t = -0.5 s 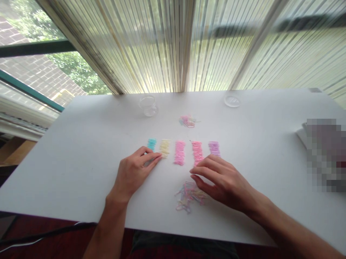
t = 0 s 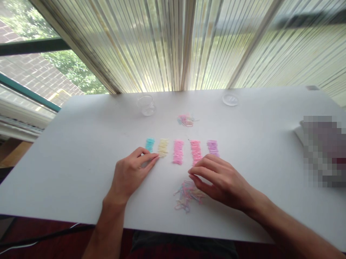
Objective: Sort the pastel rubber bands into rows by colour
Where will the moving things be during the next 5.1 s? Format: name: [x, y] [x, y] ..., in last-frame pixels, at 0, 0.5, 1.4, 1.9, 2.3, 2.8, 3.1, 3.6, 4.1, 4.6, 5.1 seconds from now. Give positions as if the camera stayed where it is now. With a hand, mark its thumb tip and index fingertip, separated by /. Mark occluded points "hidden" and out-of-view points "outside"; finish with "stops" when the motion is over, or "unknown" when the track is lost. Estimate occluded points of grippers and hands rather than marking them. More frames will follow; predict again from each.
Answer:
left hand: [155, 156]/[156, 155] [158, 157]/[160, 155] [176, 181]/[180, 179] [181, 206]/[185, 202] [185, 200]/[188, 198] [194, 199]/[196, 186] [192, 203]/[196, 195] [189, 202]/[191, 204] [187, 201]/[191, 204] [189, 205]/[193, 207] [189, 204]/[195, 204]
right hand: [194, 175]/[191, 177] [194, 175]/[190, 178] [201, 167]/[196, 170] [206, 195]/[204, 197] [207, 194]/[205, 196] [212, 191]/[209, 193] [204, 202]/[200, 205] [203, 203]/[200, 208] [198, 207]/[197, 202] [201, 206]/[197, 211] [204, 205]/[200, 210]

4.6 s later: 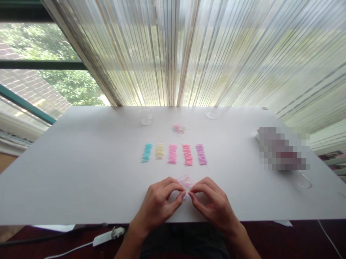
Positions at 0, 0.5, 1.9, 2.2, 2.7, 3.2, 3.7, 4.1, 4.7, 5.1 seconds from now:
yellow rubber band: [187, 191] [188, 190] [159, 156] [159, 156] [159, 157] hidden hidden hidden hidden hidden
left hand: [183, 192]/[186, 193] [183, 191]/[188, 191] [154, 157]/[156, 157] [154, 156]/[156, 156] [154, 157]/[155, 156] [175, 189]/[178, 188] [178, 191]/[181, 191] [179, 190]/[183, 191] [179, 188]/[182, 188] [177, 187]/[180, 187]
right hand: [192, 192]/[190, 195] [195, 191]/[192, 194] [193, 191]/[190, 191] [193, 190]/[190, 192] [194, 189]/[191, 192] [193, 188]/[189, 189] [190, 192]/[185, 190] [190, 191]/[184, 190] [191, 189]/[188, 191] [195, 187]/[192, 189]

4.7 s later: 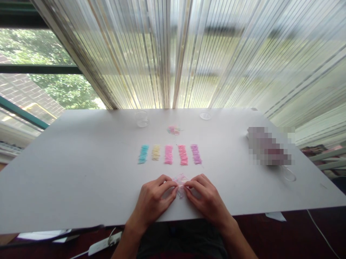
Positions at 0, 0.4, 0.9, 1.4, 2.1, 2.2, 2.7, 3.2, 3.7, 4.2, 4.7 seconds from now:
yellow rubber band: hidden hidden hidden hidden [176, 182] [163, 170] [155, 158] [155, 159] [155, 160] [156, 158] hidden
left hand: [175, 187]/[178, 187] [173, 186]/[176, 186] [175, 189]/[179, 188] [176, 188]/[180, 186] [171, 183]/[174, 182] [160, 170]/[161, 171] [150, 158]/[151, 159] [150, 160]/[151, 160] [150, 160]/[151, 161] [153, 159]/[154, 159] [163, 174]/[166, 172]
right hand: [187, 187]/[184, 189] [191, 186]/[188, 187] [187, 186]/[183, 186] [189, 186]/[184, 185] [187, 187]/[183, 184] [188, 187]/[183, 184] [190, 187]/[185, 183] [189, 188]/[184, 183] [190, 187]/[184, 185] [189, 188]/[184, 185] [196, 182]/[190, 181]

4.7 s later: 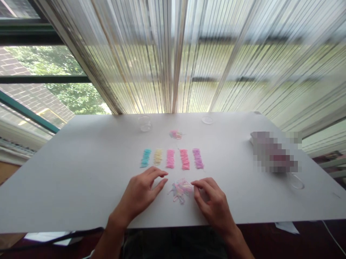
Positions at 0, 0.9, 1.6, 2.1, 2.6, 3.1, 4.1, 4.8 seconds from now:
purple rubber band: hidden hidden [182, 200] [185, 198] [186, 196] [186, 197] [184, 193] [184, 193]
left hand: [165, 179]/[168, 176] [176, 188]/[179, 188] [177, 200]/[179, 199] [181, 198]/[186, 199] [181, 197]/[186, 198] [180, 197]/[183, 199] [178, 196]/[182, 196] [178, 196]/[182, 195]
right hand: [197, 187]/[191, 186] [191, 193]/[188, 195] [187, 200]/[184, 204] [189, 197]/[186, 199] [191, 197]/[187, 198] [193, 198]/[190, 201] [190, 196]/[186, 196] [191, 195]/[186, 195]

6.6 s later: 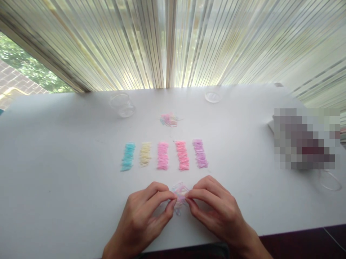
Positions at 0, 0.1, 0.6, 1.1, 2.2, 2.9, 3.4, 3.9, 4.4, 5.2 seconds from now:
purple rubber band: [181, 198] [181, 198] [198, 182] [204, 163] [202, 169] hidden hidden hidden hidden hidden
purple rubber band: hidden hidden hidden hidden hidden hidden hidden [170, 217] [178, 218] [182, 213]
left hand: [171, 199]/[177, 200] [171, 199]/[177, 200] [173, 200]/[178, 197] [168, 199]/[174, 197] [164, 204]/[170, 196] [161, 204]/[164, 204] [157, 208]/[161, 208] [162, 221]/[166, 219] [169, 222]/[175, 222] [175, 214]/[180, 214]
right hand: [190, 197]/[185, 200] [190, 196]/[185, 199] [205, 185]/[199, 184] [213, 165]/[206, 161] [213, 169]/[209, 169] [194, 205]/[190, 208] [196, 202]/[191, 205] [186, 221]/[183, 213] [188, 221]/[182, 225] [188, 215]/[184, 218]

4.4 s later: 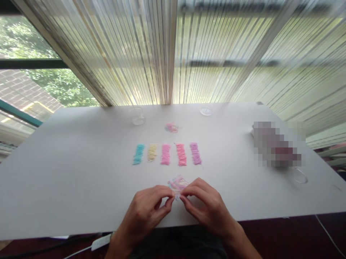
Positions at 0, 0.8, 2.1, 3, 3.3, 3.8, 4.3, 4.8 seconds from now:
purple rubber band: [177, 194] [180, 190] [199, 158] hidden hidden hidden hidden hidden
pale pastel rubber band: hidden hidden hidden hidden hidden [173, 197] [167, 192] [176, 180]
left hand: [171, 198]/[175, 198] [175, 194]/[179, 192] [172, 189]/[175, 185] [167, 195]/[170, 191] [168, 199]/[168, 199] [167, 197]/[168, 202] [163, 192]/[165, 196] [171, 182]/[173, 183]
right hand: [184, 196]/[180, 198] [185, 192]/[182, 191] [204, 158]/[201, 158] [190, 193]/[185, 192] [185, 197]/[180, 199] [182, 199]/[176, 198] [182, 196]/[176, 195] [181, 181]/[178, 180]

